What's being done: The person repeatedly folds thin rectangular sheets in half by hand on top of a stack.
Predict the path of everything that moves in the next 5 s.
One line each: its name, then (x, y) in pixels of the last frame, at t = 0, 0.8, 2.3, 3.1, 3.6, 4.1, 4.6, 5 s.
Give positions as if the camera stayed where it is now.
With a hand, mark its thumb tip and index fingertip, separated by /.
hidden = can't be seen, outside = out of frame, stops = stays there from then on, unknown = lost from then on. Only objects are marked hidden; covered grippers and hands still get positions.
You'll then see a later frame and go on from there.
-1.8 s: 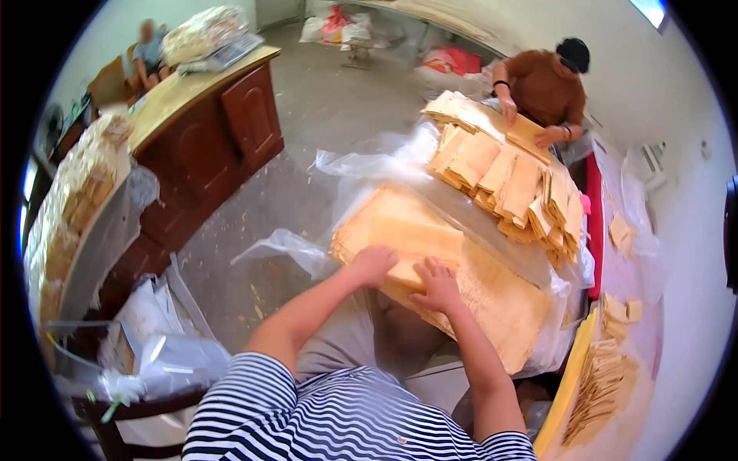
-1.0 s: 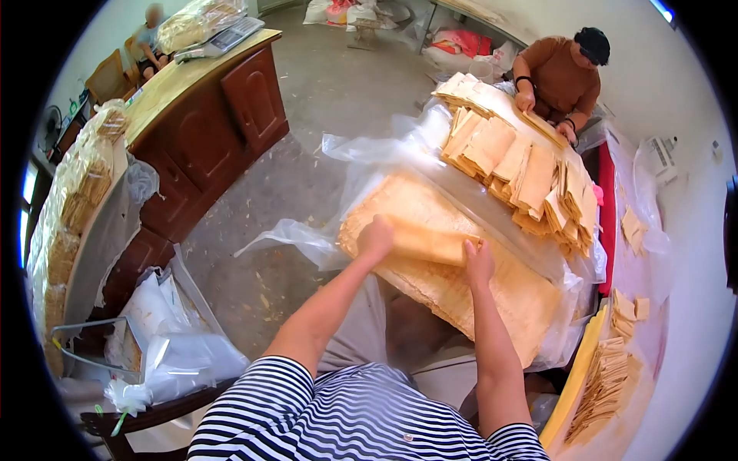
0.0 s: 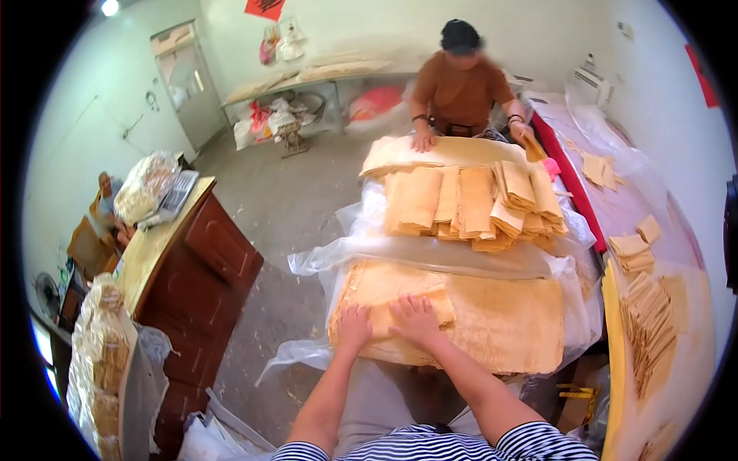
thin tan tofu skin sheet: (392, 316) (428, 230) (431, 199) stops
left hand: (367, 323)/(366, 307) (403, 257)/(403, 249) (336, 326)/(333, 319) (339, 321)/(339, 321) (356, 311)/(352, 308) (355, 319)/(335, 297) (355, 325)/(339, 306) (356, 333)/(341, 317)
right hand: (394, 326)/(395, 304) (481, 321)/(491, 305) (436, 360)/(447, 332) (414, 304)/(422, 280) (405, 369)/(400, 347) (404, 368)/(400, 347) (396, 356)/(401, 341) (395, 352)/(399, 336)

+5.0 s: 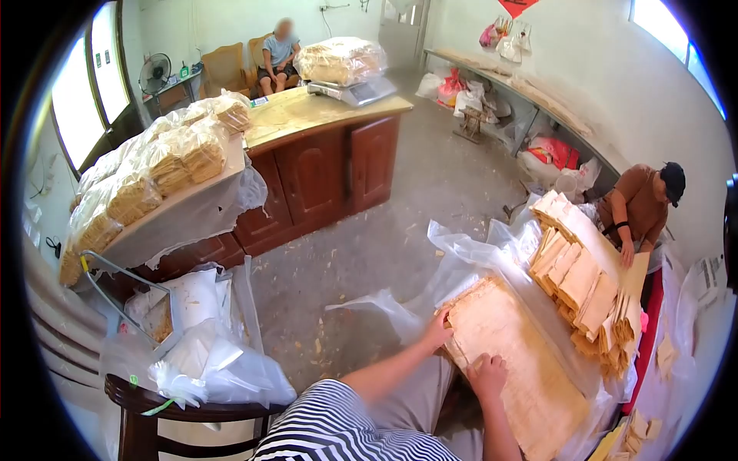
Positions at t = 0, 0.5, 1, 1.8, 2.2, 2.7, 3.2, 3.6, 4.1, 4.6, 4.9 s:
thin tan tofu skin sheet: (514, 360) (514, 360) (514, 360) (514, 360) (514, 360) (514, 360) (514, 360) (514, 360) (514, 360) (517, 374) (518, 374)
left hand: (451, 329)/(449, 307) (451, 325)/(448, 312) (450, 321)/(447, 316) (450, 325)/(447, 316) (449, 326)/(447, 314) (449, 325)/(446, 316) (452, 314)/(452, 307) (470, 338)/(481, 323) (490, 406)/(509, 398) stops
right hand: (471, 368)/(485, 359) (488, 360)/(492, 357) (486, 360)/(491, 358) (508, 368)/(522, 356) (501, 375)/(515, 363) (502, 374)/(515, 362) (501, 375)/(512, 364) (531, 432)/(541, 429) outside outside (569, 450)/(569, 447)

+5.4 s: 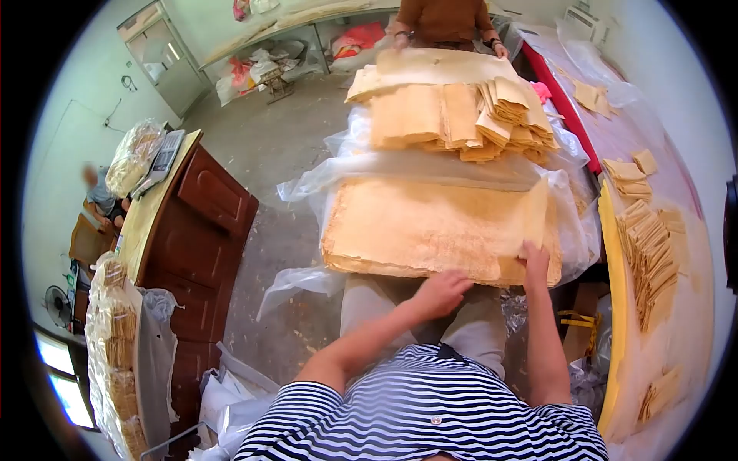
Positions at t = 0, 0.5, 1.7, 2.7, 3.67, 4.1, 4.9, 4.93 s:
thin tan tofu skin sheet: (441, 226) (442, 205) (453, 231) (423, 227) (409, 239) (409, 235) (412, 229) (412, 228)
left hand: (458, 299)/(469, 282) (433, 271)/(436, 248) (358, 229)/(363, 224) (381, 261)/(381, 252) (369, 269)/(366, 258) (373, 250)/(358, 234) (388, 254)/(392, 230) (388, 254)/(391, 233)
right hand: (527, 238)/(525, 236) (524, 113)/(518, 110) (570, 262)/(564, 258) (403, 278)/(395, 258) (447, 269)/(444, 262) (445, 244)/(453, 247) (438, 259)/(434, 238) (439, 258)/(434, 239)

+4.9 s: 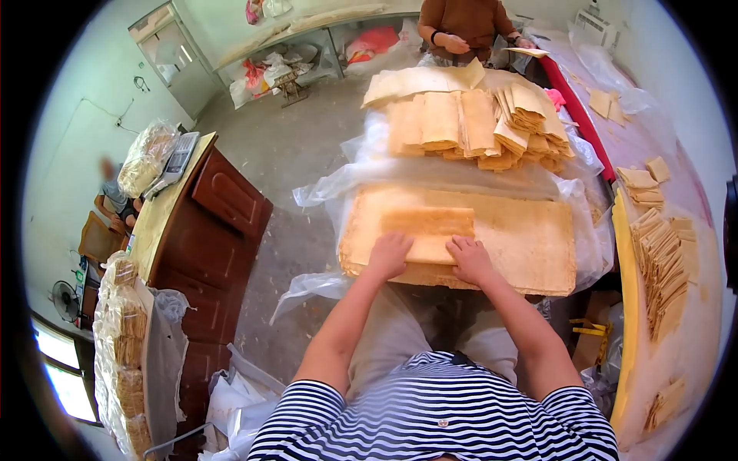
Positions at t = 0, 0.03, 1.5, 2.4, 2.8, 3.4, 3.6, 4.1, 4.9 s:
thin tan tofu skin sheet: (428, 236) (428, 235) (442, 249) (431, 251) (431, 252) (436, 264) (436, 264) (437, 265) (444, 242)
left hand: (406, 261)/(410, 237) (405, 261)/(408, 240) (423, 256)/(421, 227) (416, 268)/(403, 245) (443, 294)/(438, 280) (428, 273)/(414, 259) (422, 264)/(411, 258) (421, 246)/(418, 244) (431, 263)/(421, 240)
right hand: (455, 266)/(451, 246) (456, 266)/(452, 247) (461, 249)/(472, 236) (441, 265)/(440, 267) (442, 266)/(437, 268) (454, 271)/(450, 267) (453, 270)/(449, 266) (459, 271)/(456, 266) (454, 281)/(463, 267)

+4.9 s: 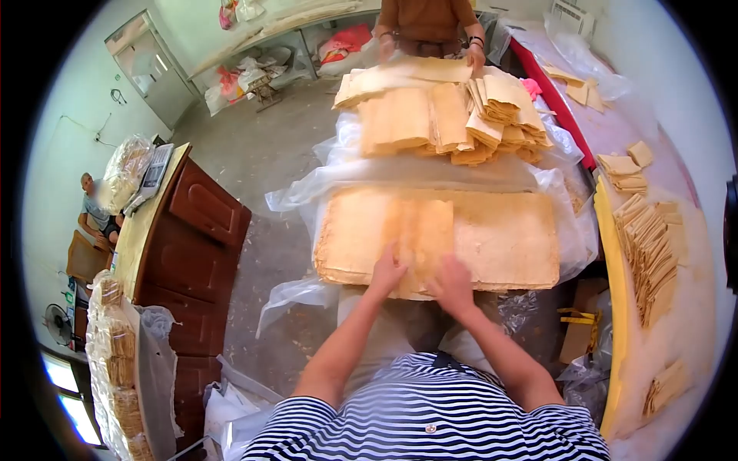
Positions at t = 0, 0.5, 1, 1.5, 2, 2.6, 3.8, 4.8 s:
thin tan tofu skin sheet: (420, 242) (424, 239) (424, 241) (434, 244) (450, 235) (450, 238) (416, 237) (408, 228)
left hand: (407, 264)/(395, 241) (405, 262)/(403, 249) (430, 261)/(428, 251) (443, 274)/(438, 257) (433, 287)/(426, 260) (415, 274)/(413, 257) (378, 254)/(377, 252) (415, 253)/(418, 228)
right hand: (432, 281)/(441, 266) (418, 273)/(424, 268) (418, 295)/(441, 258) (461, 263)/(474, 241) (512, 254)/(516, 245) (507, 255)/(520, 245) (461, 262)/(459, 260) (439, 256)/(441, 250)

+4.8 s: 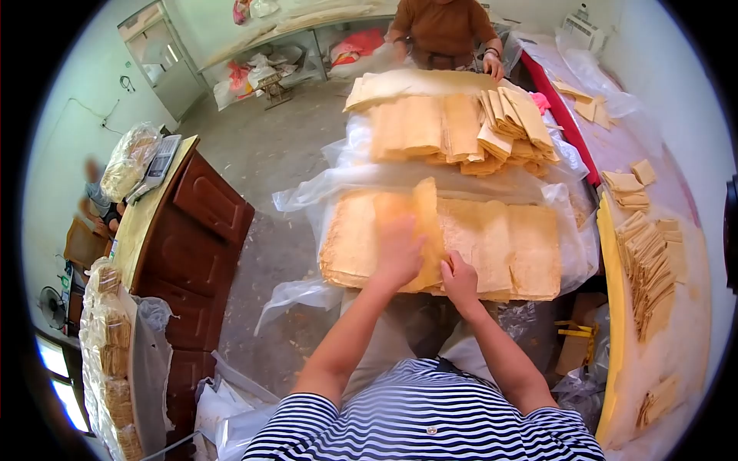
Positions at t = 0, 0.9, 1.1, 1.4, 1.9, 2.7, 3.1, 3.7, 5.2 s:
thin tan tofu skin sheet: (417, 234) (411, 221) (396, 209) (397, 250) (390, 255) (397, 259) (399, 253) (399, 262) (406, 257)
left hand: (422, 259)/(427, 235) (398, 249)/(387, 234) (341, 230)/(368, 213) (371, 271)/(367, 268) (369, 278)/(354, 270) (386, 282)/(373, 272) (382, 285)/(375, 279) (385, 285)/(379, 279) (374, 251)/(366, 213)
right hand: (446, 263)/(448, 257) (431, 240)/(431, 228) (411, 252)/(402, 234) (411, 301)/(400, 287) (456, 298)/(462, 270) (443, 259)/(440, 255) (414, 300)/(403, 289) (409, 322)/(404, 305) (447, 269)/(446, 266)

